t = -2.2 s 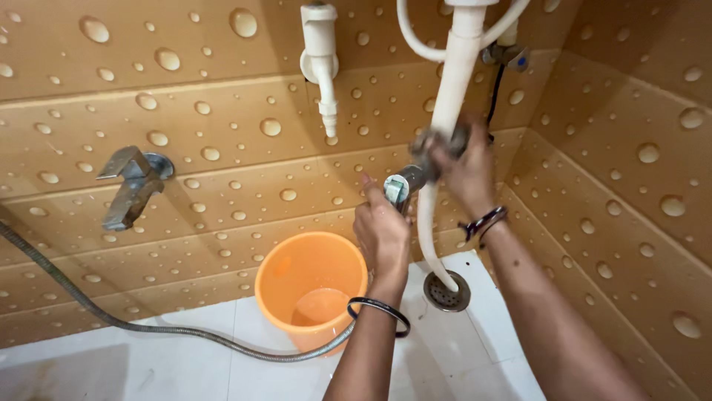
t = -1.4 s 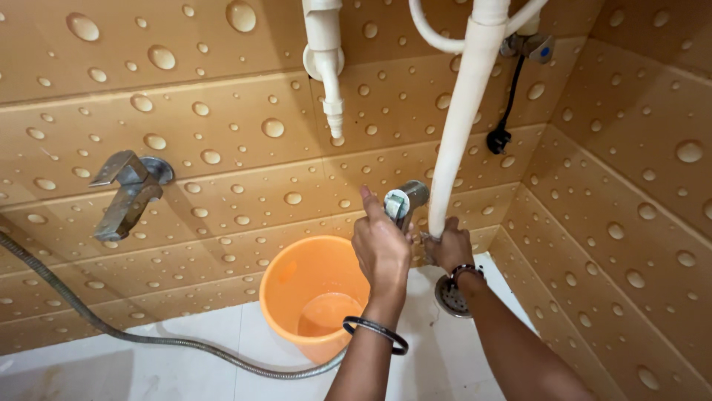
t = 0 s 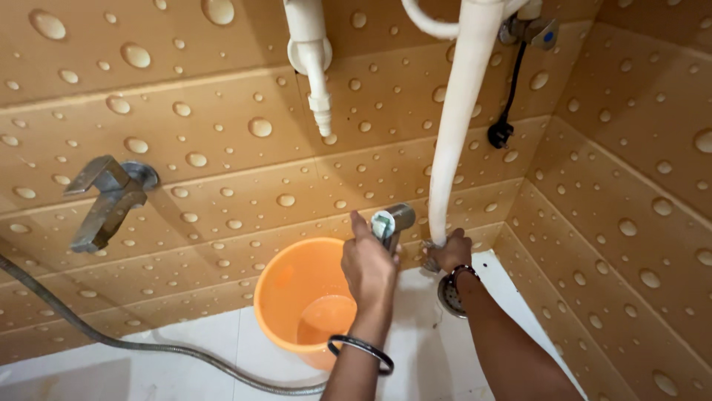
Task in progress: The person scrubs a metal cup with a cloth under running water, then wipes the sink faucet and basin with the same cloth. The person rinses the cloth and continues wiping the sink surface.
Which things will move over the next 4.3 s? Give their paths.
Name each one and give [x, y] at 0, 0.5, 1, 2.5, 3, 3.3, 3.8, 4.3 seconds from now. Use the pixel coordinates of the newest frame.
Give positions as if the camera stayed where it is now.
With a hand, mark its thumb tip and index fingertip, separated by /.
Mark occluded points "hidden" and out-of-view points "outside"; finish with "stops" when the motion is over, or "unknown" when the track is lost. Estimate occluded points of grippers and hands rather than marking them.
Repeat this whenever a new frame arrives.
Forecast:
chrome handheld bidet sprayer: [388, 224] [398, 204] [388, 218] [390, 238] [390, 251] [388, 252] [392, 257] [399, 255]
small wet gray cloth: [434, 255] [442, 155] [429, 206] [421, 174] [432, 244] [430, 189] [419, 173] [415, 104]
left hand: [353, 212]/[393, 250] [362, 195]/[401, 232] [351, 208]/[389, 246] [352, 237]/[394, 253] [353, 250]/[393, 264] [353, 252]/[395, 266] [356, 256]/[393, 264] [362, 252]/[401, 272]
right hand: [426, 249]/[451, 236] [429, 151]/[457, 114] [414, 205]/[439, 180] [403, 169]/[411, 161] [424, 250]/[421, 227] [434, 156]/[431, 174] [398, 189]/[419, 144] [371, 100]/[398, 89]

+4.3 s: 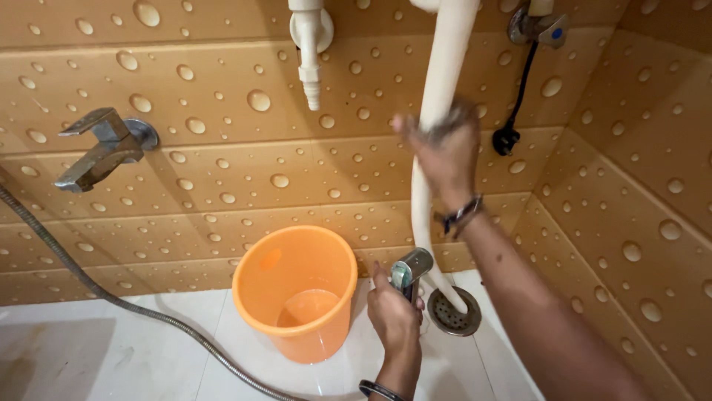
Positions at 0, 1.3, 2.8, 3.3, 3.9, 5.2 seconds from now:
chrome handheld bidet sprayer: [408, 271] [407, 283] [391, 303] [394, 297] [394, 285] [417, 164]
small wet gray cloth: [439, 126] [432, 254] [432, 292] [400, 157] [428, 253] [437, 213]
left hand: [372, 263]/[408, 288] [373, 278]/[407, 296] [360, 295]/[394, 315] [362, 289]/[392, 309] [361, 276]/[399, 303] [367, 175]/[400, 213]
right hand: [398, 118]/[425, 111] [435, 258]/[434, 231] [432, 294]/[437, 277] [388, 159]/[424, 130] [421, 262]/[420, 244] [425, 228]/[426, 196]

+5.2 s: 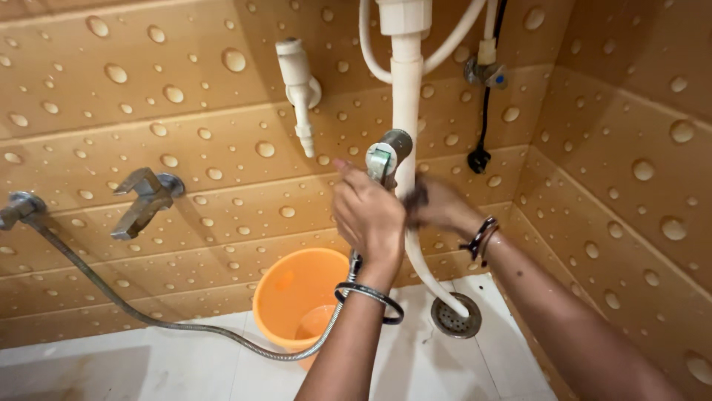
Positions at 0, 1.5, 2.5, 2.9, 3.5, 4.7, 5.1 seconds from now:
chrome handheld bidet sprayer: [385, 158] [376, 190] [378, 122] outside hidden hidden hidden
small wet gray cloth: [415, 202] [399, 203] [437, 121] [411, 99] hidden hidden hidden
left hand: [345, 169]/[378, 199] [342, 191]/[372, 221] [315, 117]/[382, 147] outside unknown
right hand: [405, 215]/[405, 189] [399, 206]/[402, 182] [424, 113]/[441, 93] [433, 41]/[423, 71] unknown

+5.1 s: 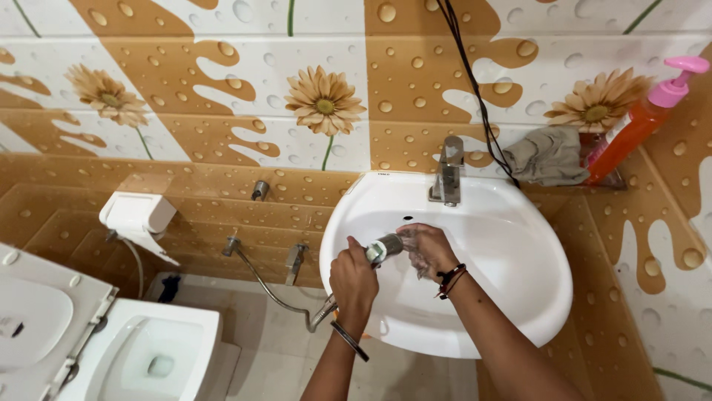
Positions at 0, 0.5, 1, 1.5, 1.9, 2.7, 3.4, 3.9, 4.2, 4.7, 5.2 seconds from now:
chrome handheld bidet sprayer: [382, 250] [308, 232] [313, 234] [328, 248] [294, 259] [232, 201] [215, 173] [230, 178] [250, 179] [237, 174] [237, 174]
small wet gray cloth: [417, 251] [381, 241] [358, 237] [368, 265] [323, 273] [336, 205] [337, 206] [335, 206] [335, 205] [334, 208] [434, 250]
left hand: [354, 236]/[369, 265] [273, 225]/[315, 227] [283, 221]/[324, 231] [298, 231]/[327, 248] [264, 240]/[295, 263] [243, 197]/[251, 206] [230, 166]/[229, 169] [245, 177]/[241, 175] [262, 180]/[258, 175] [280, 201]/[258, 195] [429, 180]/[432, 186]
right hand: [411, 236]/[400, 233] [360, 232]/[363, 237] [342, 230]/[344, 220] [359, 268]/[362, 256] [324, 300]/[313, 273] [322, 229]/[326, 206] [321, 232]/[325, 211] [320, 231]/[324, 208] [321, 229]/[322, 209] [333, 217]/[343, 196] [446, 238]/[439, 231]

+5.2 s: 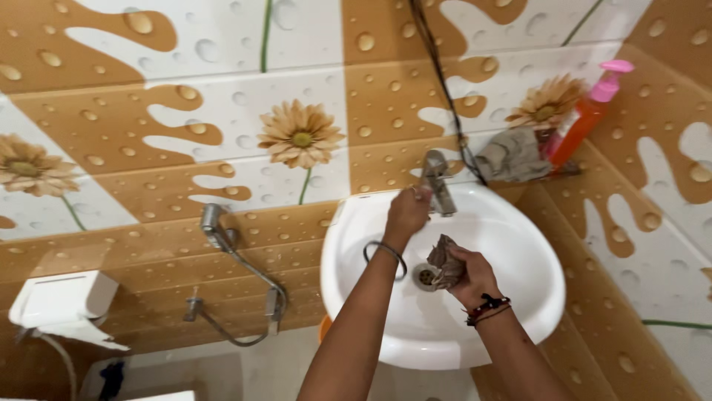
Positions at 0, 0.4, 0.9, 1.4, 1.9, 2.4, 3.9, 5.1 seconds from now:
small wet gray cloth: [445, 262] [452, 247] [438, 241] [450, 239] [464, 246] [442, 232] [493, 194] [441, 165]
left hand: [427, 196]/[430, 201] [464, 171]/[458, 182] [457, 164]/[459, 172] [426, 217]/[432, 212] [449, 221]/[438, 219] [426, 219]/[427, 221] [458, 180]/[443, 165] [448, 207]/[432, 191]
right hand: [454, 248]/[444, 242] [456, 232]/[448, 229] [442, 230]/[439, 228] [450, 233]/[443, 231] [459, 234]/[456, 235] [446, 224]/[435, 220] [489, 193]/[495, 175] [432, 185]/[442, 147]

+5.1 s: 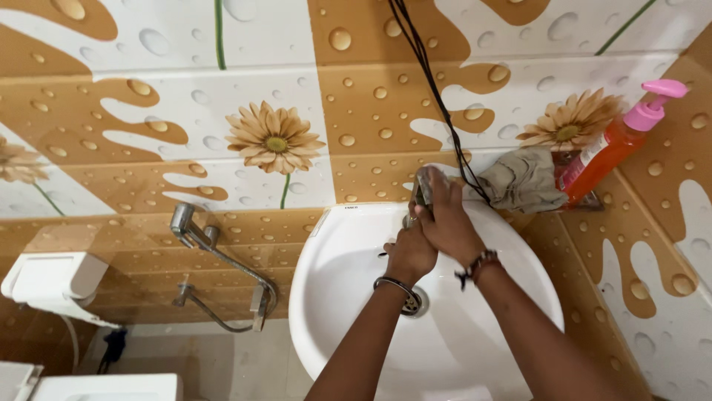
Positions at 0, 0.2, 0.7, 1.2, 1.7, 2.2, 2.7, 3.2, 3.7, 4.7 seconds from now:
small wet gray cloth: [429, 187] [426, 189] [428, 205] [424, 176] [425, 179] [435, 210] [421, 229] [420, 238] [426, 224] [431, 245]
left hand: [433, 236]/[419, 213] [434, 240]/[430, 227] [435, 237]/[429, 212] [437, 230]/[431, 217] [433, 217]/[413, 198] [430, 218]/[412, 198] [381, 219]/[418, 222] [382, 218]/[414, 227] [390, 218]/[412, 225] [396, 228]/[422, 236]
right hand: [417, 210]/[433, 167] [413, 214]/[427, 176] [421, 236]/[429, 198] [413, 211]/[412, 185] [413, 190]/[427, 164] [423, 218]/[422, 207] [410, 245]/[414, 238] [415, 255]/[411, 238] [424, 253]/[410, 234] [421, 221]/[426, 232]

